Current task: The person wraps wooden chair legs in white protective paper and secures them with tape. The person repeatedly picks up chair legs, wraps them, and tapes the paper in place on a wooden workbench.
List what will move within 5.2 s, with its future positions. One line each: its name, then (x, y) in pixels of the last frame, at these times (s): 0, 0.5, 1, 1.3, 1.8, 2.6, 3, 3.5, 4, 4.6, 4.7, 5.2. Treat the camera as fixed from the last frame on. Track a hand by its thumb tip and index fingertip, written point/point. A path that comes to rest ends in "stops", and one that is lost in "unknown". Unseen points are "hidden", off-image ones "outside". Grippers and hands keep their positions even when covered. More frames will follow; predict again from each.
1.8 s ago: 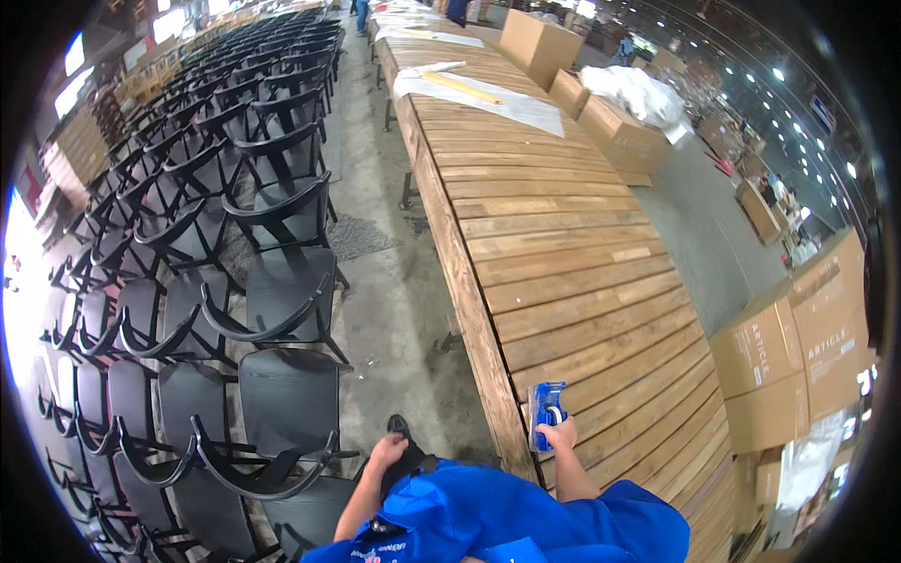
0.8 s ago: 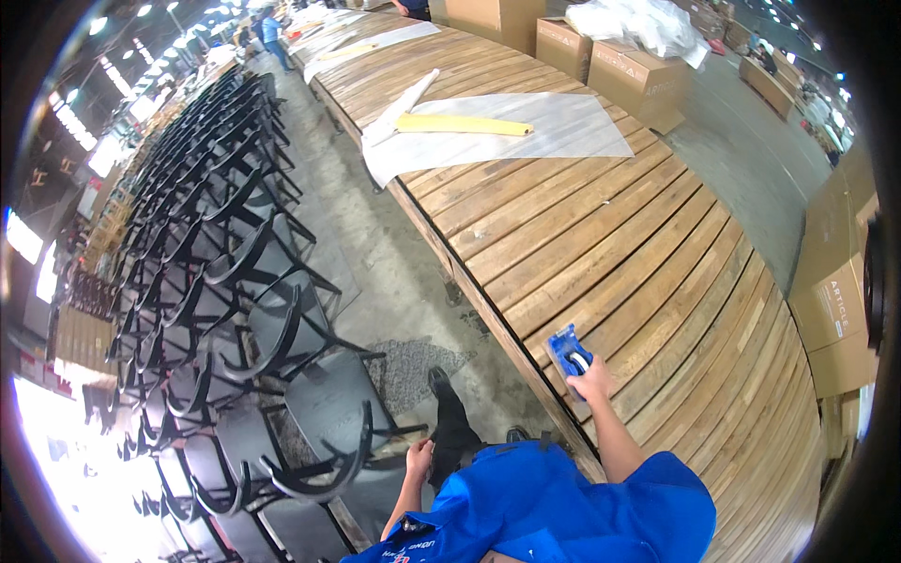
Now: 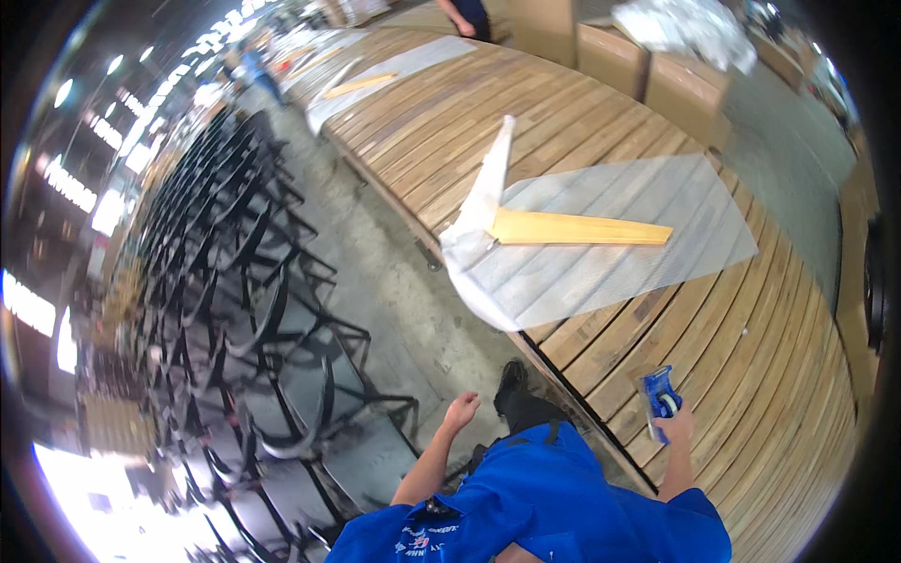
V-shaped wooden chair leg: (549, 228) (549, 228) (552, 238) (564, 215) (611, 205) (620, 203) stops
white protective wrapping sheet: (605, 242) (605, 242) (605, 242) (605, 242) (605, 242) (592, 259) (600, 231) (626, 214) (626, 226) (637, 212) (634, 205) (619, 189)
left hand: (479, 397)/(475, 392) (458, 250)/(453, 249) (502, 199)/(478, 182) (498, 180)/(474, 171) (541, 171)/(532, 169) (477, 228)/(482, 239) (485, 208)/(490, 221) (527, 138)/(532, 142) (570, 221)/(586, 213) (615, 218)/(626, 221) (605, 203)/(618, 205) (598, 217)/(607, 198)
right hand: (655, 424)/(679, 401) (556, 294)/(575, 307) (541, 238)/(559, 266) (544, 222)/(563, 249) (610, 200)/(634, 216) (525, 329)/(530, 343) (510, 285)/(509, 289) (638, 237)/(633, 236) (644, 243)/(648, 258) (600, 230)/(609, 235) (579, 212)/(589, 209) (535, 212)/(543, 209)

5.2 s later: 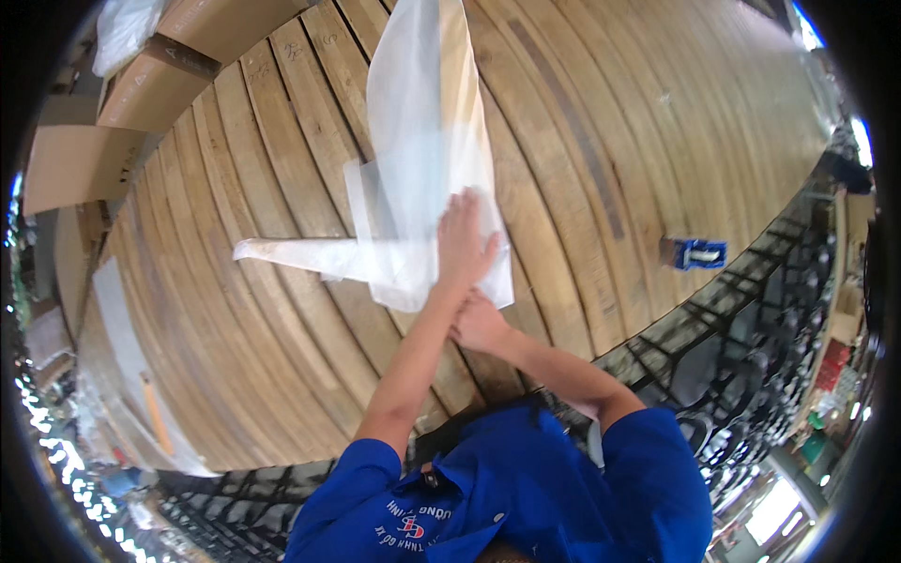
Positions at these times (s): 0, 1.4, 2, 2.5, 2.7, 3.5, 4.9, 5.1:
V-shaped wooden chair leg: (465, 176) (436, 406) (360, 417) (309, 492) (378, 500) outside (560, 508) (512, 489)
white protective wrapping sheet: (429, 155) (552, 116) (335, 310) (269, 371) (470, 264) (337, 415) outside outside
left hand: (486, 236)/(459, 201) (434, 483)/(440, 439) (399, 434)/(344, 349) (313, 527)/(265, 425) (276, 494)/(295, 404) outside unknown
right hand: (444, 327)/(439, 309) outside outside outside outside/(259, 494) outside (680, 239)/(669, 243) (690, 240)/(680, 238)

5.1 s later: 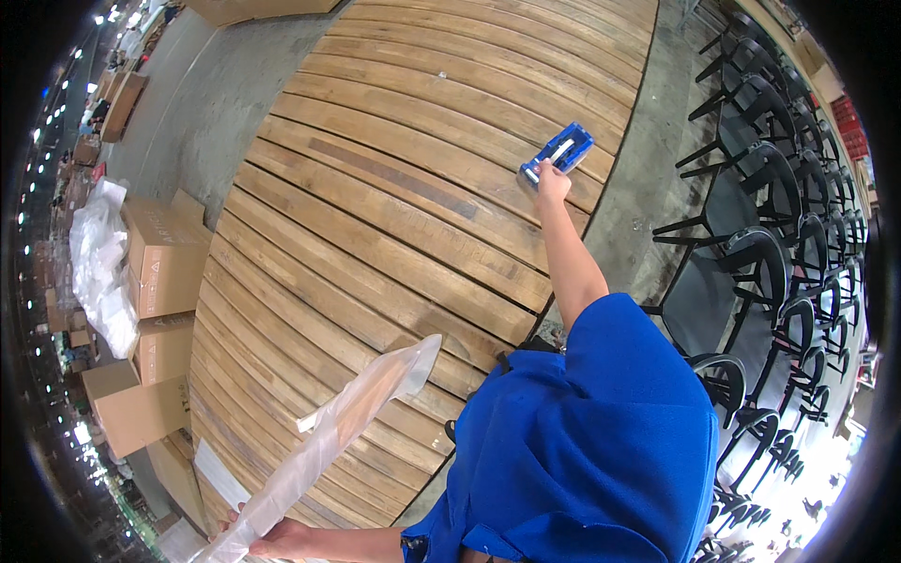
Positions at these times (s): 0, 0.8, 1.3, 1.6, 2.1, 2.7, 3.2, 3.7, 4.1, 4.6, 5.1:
V-shaped wooden chair leg: (345, 419) (233, 529) outside (258, 548) (317, 379) (339, 336) (390, 313) (407, 328) stops
white protective wrapping sheet: (317, 450) (240, 500) (249, 509) (241, 465) (270, 303) (323, 256) (407, 293) (426, 315) (421, 300) (412, 310) (402, 322)
left hand: (246, 549)/(222, 531) (248, 534)/(212, 516) (278, 555)/(238, 529) (269, 541)/(232, 520) (301, 376)/(302, 354) (386, 384)/(376, 375) (402, 368)/(398, 366) (406, 369)/(403, 366) (422, 369)/(409, 367) (423, 380)/(410, 382) (426, 393)/(414, 389)
right hand: (546, 159)/(540, 165) (420, 279)/(420, 289) (266, 543)/(279, 527) (280, 500)/(297, 469) (371, 395)/(362, 364) (358, 356)/(360, 341) (394, 316)/(421, 296) (435, 394)/(426, 382) (431, 392)/(426, 377) (528, 244)/(533, 241) (553, 142)/(551, 144)

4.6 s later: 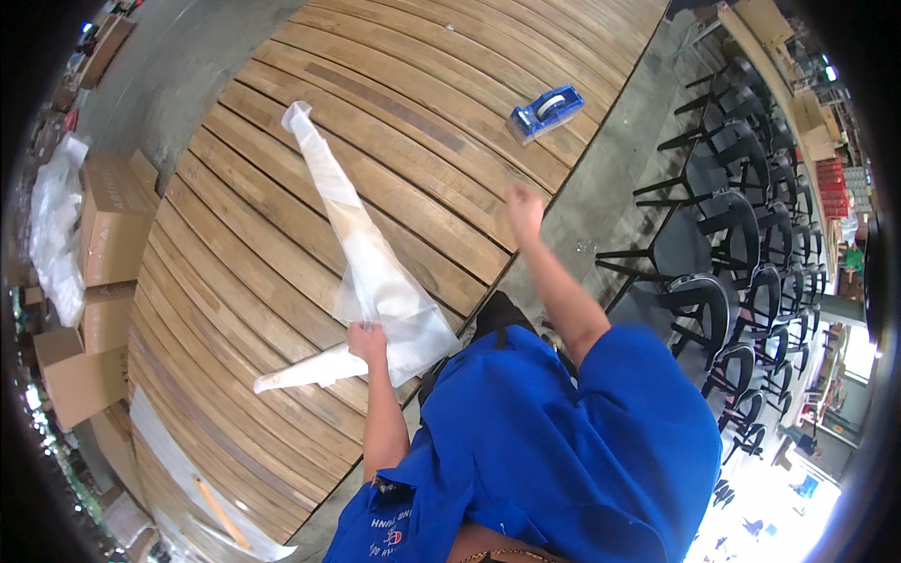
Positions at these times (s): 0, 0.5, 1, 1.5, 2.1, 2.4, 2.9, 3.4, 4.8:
blue tape dispenser: (548, 113) (548, 113) (548, 113) (548, 113) (548, 113) (548, 113) (548, 113) (545, 111) (307, 460)
white protective wrapping sheet: (369, 256) (357, 273) (368, 269) (361, 253) (330, 303) (332, 289) (254, 445) stops
left hand: (376, 326)/(362, 328) (379, 339)/(366, 336) (392, 330)/(371, 333) (401, 327)/(380, 323) (407, 319)/(387, 312) (406, 327)/(388, 317) (389, 377)/(376, 368) (391, 439)/(389, 438) outside
right hand: (499, 189)/(503, 189) (530, 109)/(528, 112) (505, 120)/(508, 120) (403, 284)/(406, 285) (389, 300)/(408, 287) (396, 304)/(425, 283) (513, 146)/(530, 157) (540, 89)/(559, 104) (313, 467)/(292, 451)

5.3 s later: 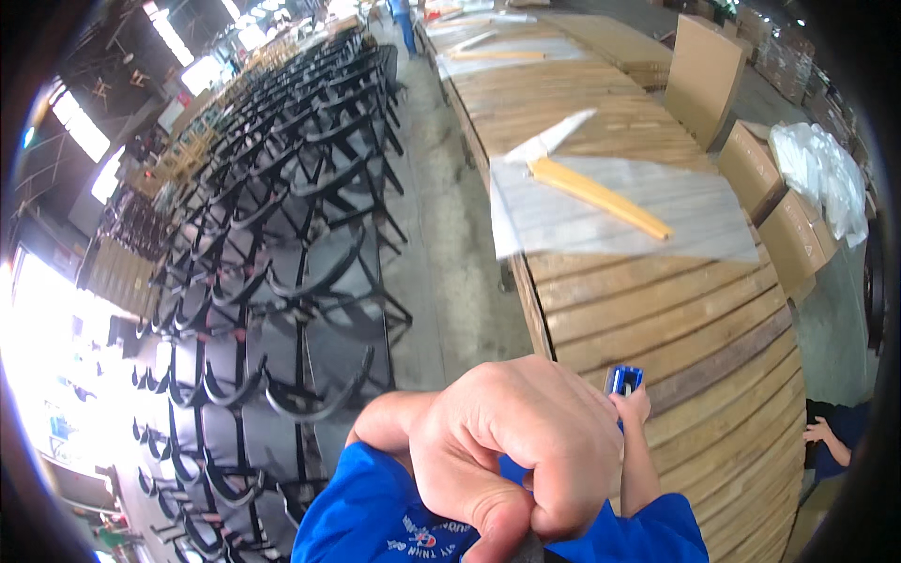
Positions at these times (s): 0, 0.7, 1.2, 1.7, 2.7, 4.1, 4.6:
blue tape dispenser: (622, 386) (604, 335) (607, 325) (609, 336) stops
V-shaped wooden chair leg: (577, 186) (577, 186) (577, 186) (580, 207) (646, 181) stops
white protective wrapping sheet: (619, 208) (619, 208) (619, 208) (619, 208) (619, 208) (613, 204) (648, 186)
left hand: outside/(524, 538) (285, 108)/(257, 110) (457, 69)/(454, 45) (565, 143)/(547, 130) (587, 145)/(583, 146) (525, 156)/(522, 167) (628, 120)/(629, 127)
right hand: (613, 396)/(637, 385) (600, 330)/(631, 334) (603, 315)/(634, 329) (575, 184)/(580, 219) (645, 174)/(668, 192) (534, 221)/(531, 231) (684, 221)/(679, 221)

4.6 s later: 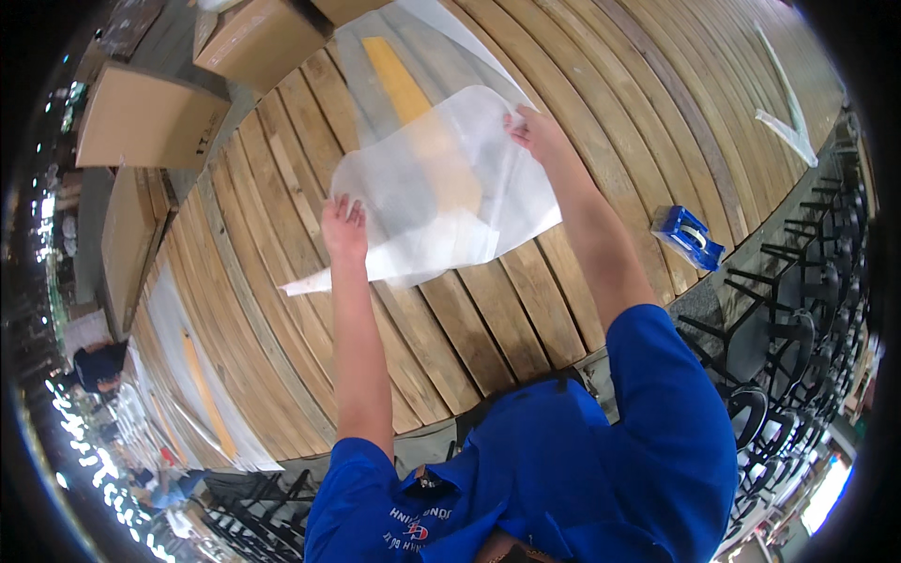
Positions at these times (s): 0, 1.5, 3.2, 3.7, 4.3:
V-shaped wooden chair leg: (443, 166) (443, 166) (443, 166) (441, 141) (419, 150)
white protective wrapping sheet: (443, 162) (451, 149) (430, 151) (439, 141) (483, 36)
left hand: (332, 206)/(338, 200) (488, 168)/(481, 154) (481, 171)/(456, 144) (462, 158)/(424, 139) (433, 205)/(421, 156)
right hand: (517, 107)/(508, 113) (531, 213)/(541, 198) (484, 290)/(485, 288) (419, 124)/(446, 97) (411, 190)/(452, 150)

